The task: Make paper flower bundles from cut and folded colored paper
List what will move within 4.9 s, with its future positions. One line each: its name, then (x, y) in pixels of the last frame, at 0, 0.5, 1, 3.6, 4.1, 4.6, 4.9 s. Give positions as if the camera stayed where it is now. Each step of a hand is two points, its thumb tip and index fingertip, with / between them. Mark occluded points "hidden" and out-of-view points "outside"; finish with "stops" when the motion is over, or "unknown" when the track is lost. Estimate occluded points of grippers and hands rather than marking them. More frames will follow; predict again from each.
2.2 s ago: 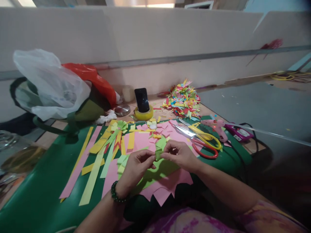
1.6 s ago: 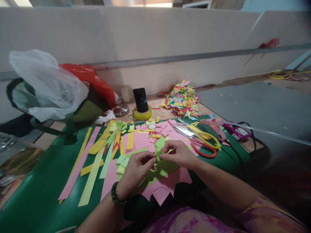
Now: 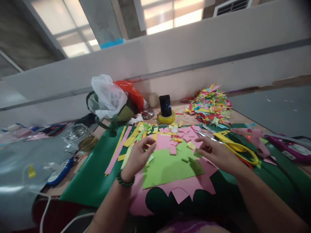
green paper flower with red and yellow tails: (144, 129) (144, 129) (143, 126) (166, 133) (170, 137) (171, 139) (171, 139)
pink hot glue gun: (252, 137) (252, 137) (252, 137) (253, 136) (220, 138) (196, 145) (197, 144)
left hand: (156, 144)/(156, 145) (143, 128)/(139, 125) (143, 121)/(141, 119) (167, 130)/(167, 131) (168, 140)/(169, 137) (170, 137)/(169, 137) (174, 138)/(175, 138)
right hand: (196, 148)/(194, 142) (201, 140)/(199, 136) (182, 132)/(180, 130) (239, 138)/(243, 138) (214, 145)/(210, 144) (193, 150)/(200, 154) (194, 150)/(198, 155)

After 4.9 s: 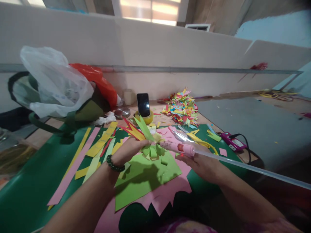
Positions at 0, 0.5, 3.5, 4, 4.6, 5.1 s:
green paper flower with red and yellow tails: (153, 144) (153, 147) (147, 139) (156, 145) (158, 145) (159, 145)
pink hot glue gun: (180, 148) (180, 149) (215, 133) stops
folded green paper petal: (179, 156) (179, 156) (179, 156) (168, 143) (163, 138) (164, 137)
left hand: (155, 142)/(156, 142) (155, 145)/(156, 145) (151, 137)/(149, 140) (158, 141)/(156, 145) (159, 142)/(159, 142) (159, 143)/(161, 145)
right hand: (176, 154)/(178, 158) (178, 155)/(179, 159) (184, 152)/(179, 151) (170, 144)/(168, 140) (166, 142)/(163, 134) (166, 140)/(164, 133)

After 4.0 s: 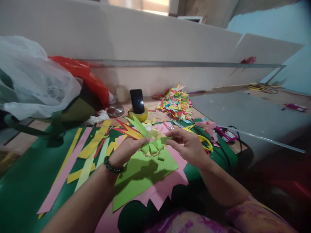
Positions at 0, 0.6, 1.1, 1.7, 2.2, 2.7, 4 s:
folded green paper petal: (164, 139) (159, 134) (159, 134) (160, 134) (161, 135) (162, 134) hidden
left hand: (153, 138)/(152, 142) (155, 139)/(155, 138) (155, 139)/(157, 142) (152, 142)/(153, 140) (156, 138)/(157, 139) (151, 148)/(153, 140) (157, 138)/(157, 141)
right hand: (166, 140)/(164, 136) (162, 139)/(159, 130) (162, 137)/(159, 130) (169, 131)/(172, 130) (165, 135)/(165, 130) (159, 138)/(161, 121) (160, 140)/(158, 128)

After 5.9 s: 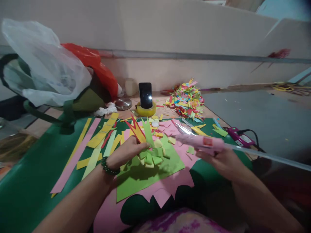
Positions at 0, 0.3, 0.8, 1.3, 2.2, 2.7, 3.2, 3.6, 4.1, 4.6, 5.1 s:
green paper flower with red and yellow tails: (151, 151) (150, 152) (152, 153) (151, 154) (149, 148) (139, 131) (141, 133) (146, 138) (152, 142) stops
pink hot glue gun: (202, 143) (179, 153) (179, 157) (179, 156) (212, 144) (222, 128) stops
folded green paper petal: (191, 151) (191, 151) (191, 151) (191, 151) (191, 151) (191, 151) (179, 145) (171, 141) (161, 136) (159, 139) (157, 140)
left hand: (152, 145)/(141, 150) (153, 147)/(140, 152) (153, 149)/(140, 154) (153, 150)/(140, 154) (153, 144)/(144, 149) (139, 131)/(131, 136) (139, 133)/(137, 134) (146, 135)/(139, 142) (152, 139)/(153, 137) (151, 140)/(153, 138) (152, 141)/(153, 142)
right hand: (195, 151)/(191, 149) (176, 159)/(182, 162) (175, 162)/(182, 164) (177, 164)/(183, 167) (200, 150)/(194, 148) (212, 131)/(223, 137) (180, 154)/(184, 155) (174, 146)/(169, 145) (160, 140)/(160, 142) (159, 141)/(155, 144) (159, 141)/(155, 140)

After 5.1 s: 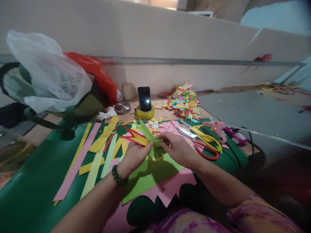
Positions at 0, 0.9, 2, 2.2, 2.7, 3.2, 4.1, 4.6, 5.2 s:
green paper flower with red and yellow tails: (154, 145) (156, 145) (158, 147) (158, 147) (164, 148) (160, 156) (159, 139) (161, 141) (162, 142)
left hand: (154, 142)/(155, 143) (156, 142)/(157, 141) (158, 144)/(159, 139) (157, 142)/(157, 139) (125, 119)/(122, 113) (159, 156)/(158, 159) (157, 146)/(158, 145) (154, 138)/(153, 138) (150, 139)/(151, 141)
right hand: (161, 142)/(157, 141) (162, 140)/(163, 124) (160, 145)/(157, 132) (157, 144)/(157, 129) (167, 145)/(159, 128) (161, 151)/(152, 133) (161, 140)/(160, 126) (163, 141)/(158, 129) (165, 141)/(159, 129)

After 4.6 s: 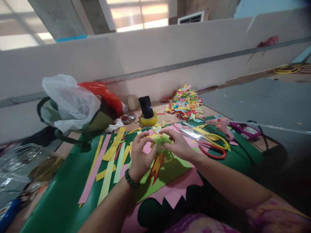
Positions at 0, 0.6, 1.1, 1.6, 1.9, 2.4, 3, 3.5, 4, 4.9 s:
green paper flower with red and yellow tails: (162, 145) (162, 145) (162, 145) (161, 144) (161, 143) (164, 152) (165, 158) (166, 156) (164, 152) (165, 150)
left hand: (154, 143)/(154, 143) (151, 144)/(152, 146) (152, 144)/(150, 143) (152, 143)/(152, 145) (157, 147)/(154, 136) (159, 152)/(157, 158) (159, 156)/(162, 161) (158, 157)/(160, 162) (157, 155)/(157, 159) (155, 145)/(155, 143)
right hand: (164, 145)/(158, 134) (164, 145)/(158, 134) (164, 144)/(159, 133) (165, 143)/(160, 132) (166, 141)/(161, 131) (163, 137)/(163, 126) (161, 148)/(162, 147) (164, 149)/(164, 150) (167, 149)/(160, 137) (167, 144)/(159, 133)

